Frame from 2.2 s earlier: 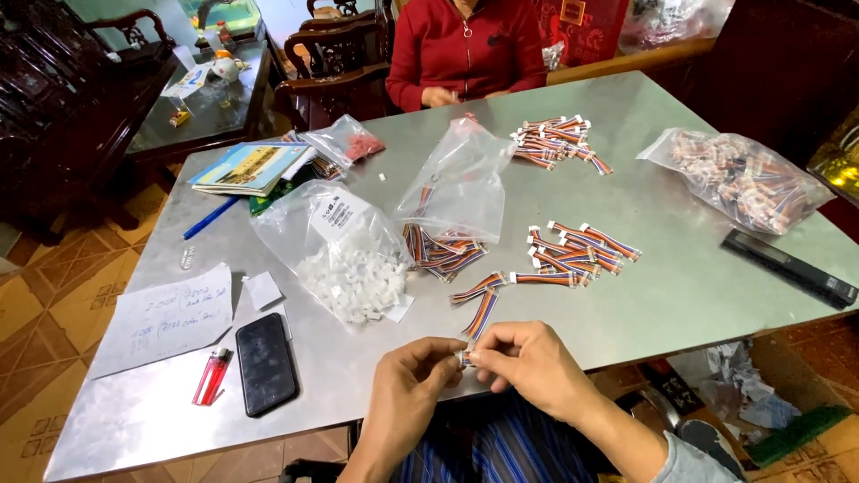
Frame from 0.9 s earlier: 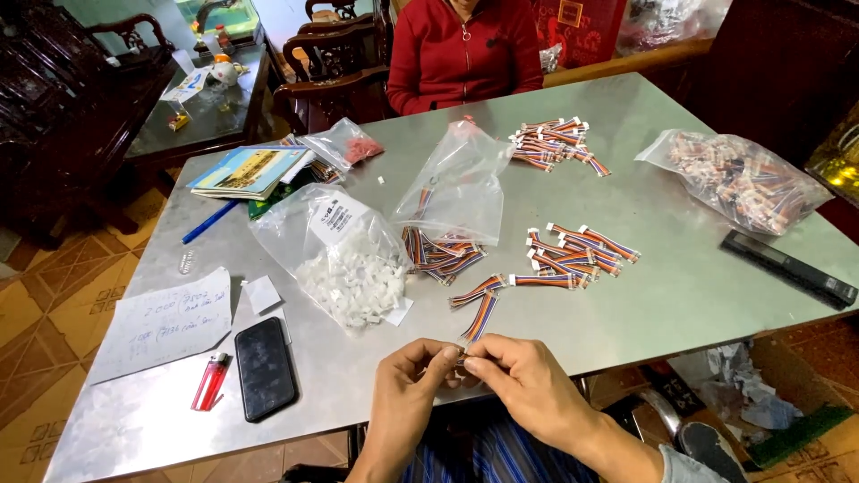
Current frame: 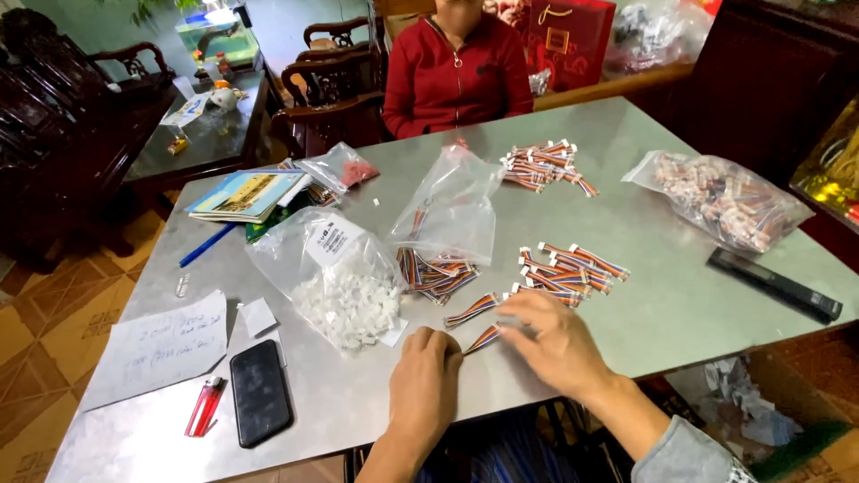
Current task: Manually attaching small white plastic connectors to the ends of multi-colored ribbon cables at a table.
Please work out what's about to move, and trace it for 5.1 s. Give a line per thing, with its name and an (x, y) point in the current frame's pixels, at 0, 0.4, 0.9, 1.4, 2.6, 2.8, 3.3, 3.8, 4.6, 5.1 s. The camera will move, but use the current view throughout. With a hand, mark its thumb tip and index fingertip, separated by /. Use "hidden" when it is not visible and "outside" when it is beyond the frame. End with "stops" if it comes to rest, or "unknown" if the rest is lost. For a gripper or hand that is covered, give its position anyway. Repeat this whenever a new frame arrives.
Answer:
multi-colored ribbon cable: (526, 309) (540, 297) stops
multi-colored ribbon cable: (482, 339) (481, 333) (467, 355) (468, 408) (493, 359) (503, 346) (505, 349) (504, 351) (482, 368) (484, 368)
small white plastic connector: (488, 327) (506, 296) stops
left hand: (455, 355)/(454, 358) (469, 367)/(445, 334) (475, 392)/(472, 411) (455, 375)/(456, 376) (397, 342)/(394, 326) (410, 355)/(405, 331) (460, 338)/(459, 329) (449, 340)/(456, 334) (452, 358)/(457, 349) (452, 358)/(459, 351)
right hand: (501, 331)/(494, 312) (481, 347)/(487, 356) (458, 369)/(464, 385) (450, 387)/(471, 408) (479, 354)/(480, 366) (491, 345)/(492, 351) (494, 345)/(494, 354) (495, 344)/(498, 360) (471, 367)/(467, 378) (472, 366)/(467, 378)

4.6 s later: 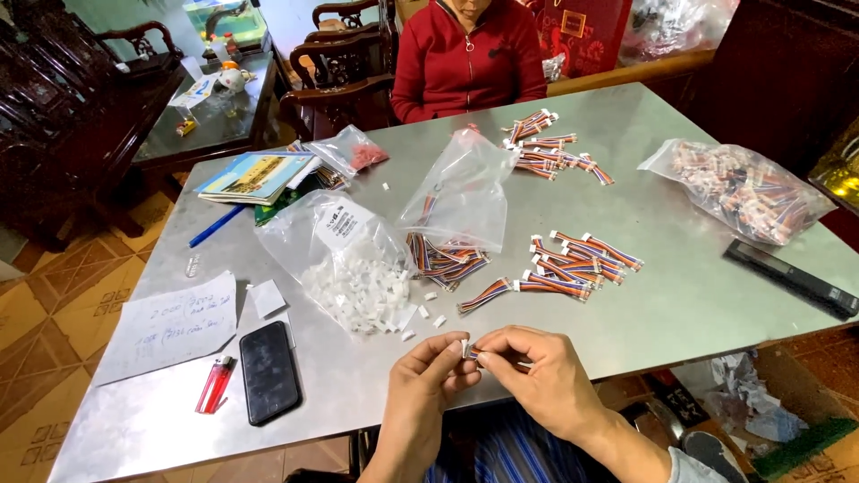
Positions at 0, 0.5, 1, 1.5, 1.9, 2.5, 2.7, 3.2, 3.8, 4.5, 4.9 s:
multi-colored ribbon cable: (493, 357) (494, 357) (494, 363) (492, 366) (490, 366) (488, 365) (482, 368) (523, 333) (568, 290) stops
multi-colored ribbon cable: (485, 297) (485, 297) (485, 297) (485, 297) (485, 297) (485, 297) (485, 297) (485, 297) (491, 301) (489, 327) (489, 346)
small white plastic connector: (466, 349) (466, 350) (469, 357) (467, 361) (466, 361) (468, 360) (464, 361) (496, 326) (545, 266) stops
left hand: (461, 346)/(467, 337) (461, 346)/(468, 340) (465, 355)/(473, 347) (463, 361)/(471, 355) (463, 359)/(471, 355) (464, 353)/(473, 356) (460, 355)/(465, 376) (489, 347)/(476, 328) (462, 312)/(460, 306) (487, 359)/(486, 371) (492, 383)/(487, 396)
right hand: (481, 355)/(476, 366) (482, 355)/(476, 366) (484, 361)/(488, 379) (481, 361)/(482, 377) (476, 363)/(482, 378) (477, 364)/(475, 378) (466, 367)/(472, 387) (503, 332)/(501, 341) (503, 311)/(493, 308) (479, 347)/(479, 359) (477, 354)/(486, 371)

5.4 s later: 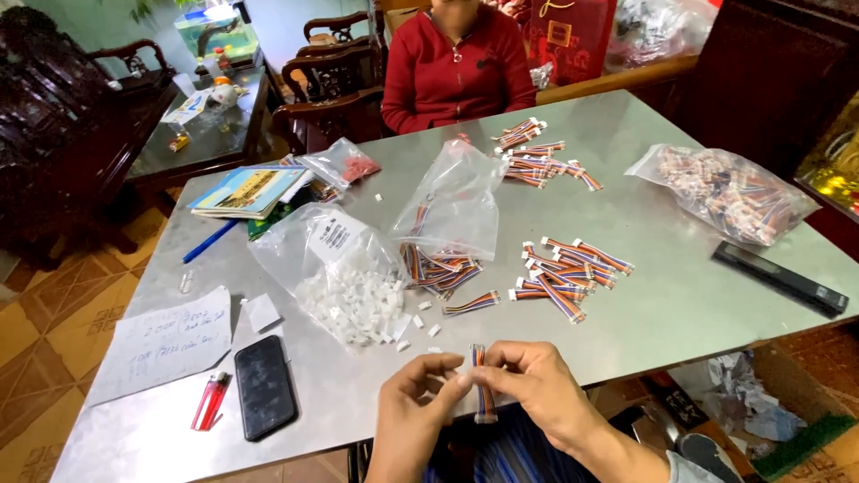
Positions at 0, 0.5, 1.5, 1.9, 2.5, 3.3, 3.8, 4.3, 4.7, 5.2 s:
multi-colored ribbon cable: (482, 384) (483, 407) (484, 388) (492, 360) (487, 364) (485, 369) (486, 372) (486, 380) stops
small white plastic connector: (434, 350) (434, 350) (434, 350) (444, 354) (461, 361) (459, 365) (462, 369) (465, 376) stops
left hand: (472, 375)/(464, 364) (475, 374)/(472, 383) (469, 377)/(467, 380) (446, 356)/(450, 351) (452, 361)/(463, 351) (454, 361)/(464, 354) (457, 363)/(468, 358) (461, 378)/(469, 367) stops
right hand: (470, 370)/(486, 388) (479, 394)/(493, 407) (476, 382)/(476, 394) (485, 357)/(488, 373) (479, 361)/(472, 371) (475, 366)/(473, 380) (476, 369)/(476, 384) (480, 378)/(481, 392) (475, 376)/(478, 391) (470, 380)/(477, 395)

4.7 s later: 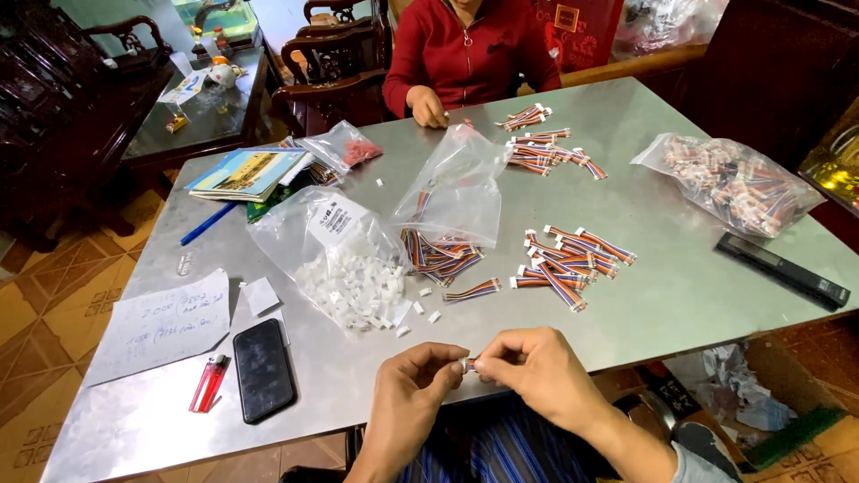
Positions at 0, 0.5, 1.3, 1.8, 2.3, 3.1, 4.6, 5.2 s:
multi-colored ribbon cable: (486, 368) (487, 369) (483, 368) (482, 371) (540, 289) (539, 281) stops
multi-colored ribbon cable: (472, 291) (472, 291) (472, 291) (472, 291) (478, 291) (479, 319) (485, 395) (483, 367)
small white plastic connector: (466, 364) (467, 365) (468, 359) (463, 363) (515, 281) (512, 266) stops
left hand: (461, 363)/(471, 357) (460, 361)/(469, 358) (461, 356)/(469, 374) (456, 351)/(458, 371) (484, 327)/(476, 285) (485, 356)/(478, 355) (478, 362)/(474, 366) (463, 349)/(456, 366)
right hand: (476, 363)/(478, 377) (471, 367)/(477, 382) (468, 368)/(477, 385) (463, 375)/(468, 386) (523, 291)/(521, 286) (476, 343)/(483, 353) (472, 380)/(489, 395) (468, 361)/(466, 371)

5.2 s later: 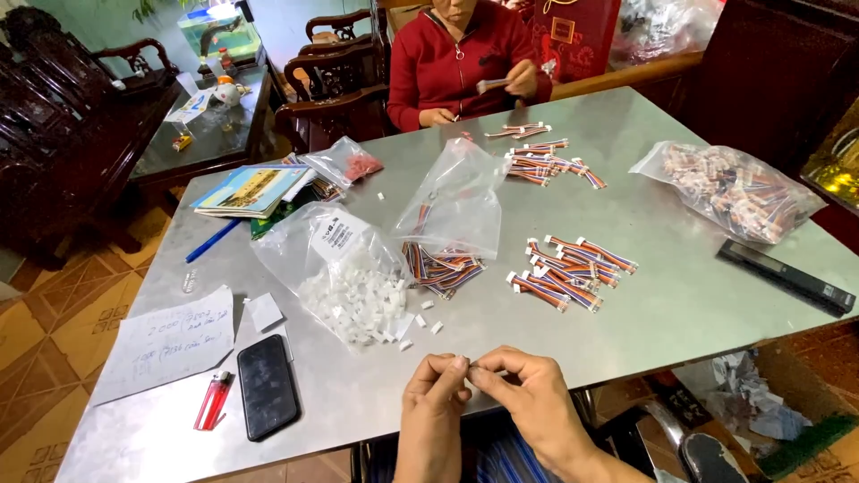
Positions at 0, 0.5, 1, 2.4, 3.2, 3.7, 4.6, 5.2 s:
multi-colored ribbon cable: (483, 378) (499, 353) (495, 357) (494, 374) (491, 373) (486, 375) (548, 282) hidden
multi-colored ribbon cable: hidden hidden hidden hidden hidden hidden (481, 301) (466, 335)
small white plastic connector: (436, 327) (434, 327) (461, 353) (470, 369) (471, 368) (468, 368) (520, 271) hidden
left hand: (464, 360)/(457, 378) (444, 331)/(439, 321) (453, 345)/(463, 336) (464, 370)/(475, 362) (467, 360)/(476, 368) (463, 358)/(466, 374) (493, 357)/(487, 325) (478, 375)/(457, 338)
right hand: (469, 372)/(468, 383) (493, 349)/(494, 359) (486, 356)/(480, 363) (485, 368)/(486, 384) (482, 373)/(486, 391) (469, 379)/(474, 392) (527, 300)/(526, 283) (494, 284)/(481, 266)

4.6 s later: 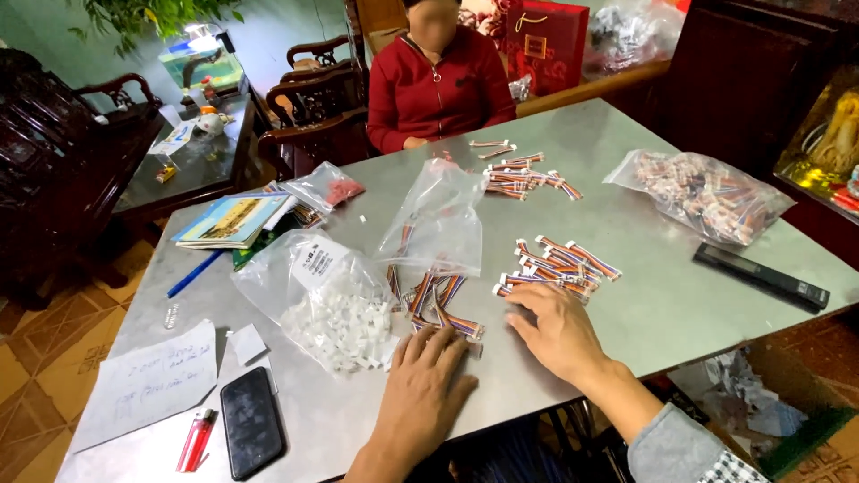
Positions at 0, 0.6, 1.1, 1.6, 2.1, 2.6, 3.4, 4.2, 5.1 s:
multi-colored ribbon cable: hidden (453, 296) (467, 322) (484, 316) (464, 328) (463, 370) (466, 451) (462, 405) (479, 381)
multi-colored ribbon cable: (456, 325) (441, 361) stops
small white plastic connector: hidden hidden hidden hidden hidden (413, 361) (413, 361) (413, 361) (431, 378)
left hand: (476, 378)/(469, 345) (462, 398)/(439, 361) (432, 364)/(435, 337) (453, 330)/(452, 314) (466, 357)/(471, 364) (466, 402)/(466, 426) (455, 410)/(446, 424) (446, 386)/(440, 410) (441, 386)/(440, 371)
right hand: (508, 317)/(506, 299) (474, 304)/(459, 286) (462, 338)/(470, 345) (475, 331)/(486, 337) (461, 347)/(459, 356) (456, 390)/(461, 400) (441, 425)/(461, 440) (452, 401)/(454, 413) (469, 376)/(475, 390)

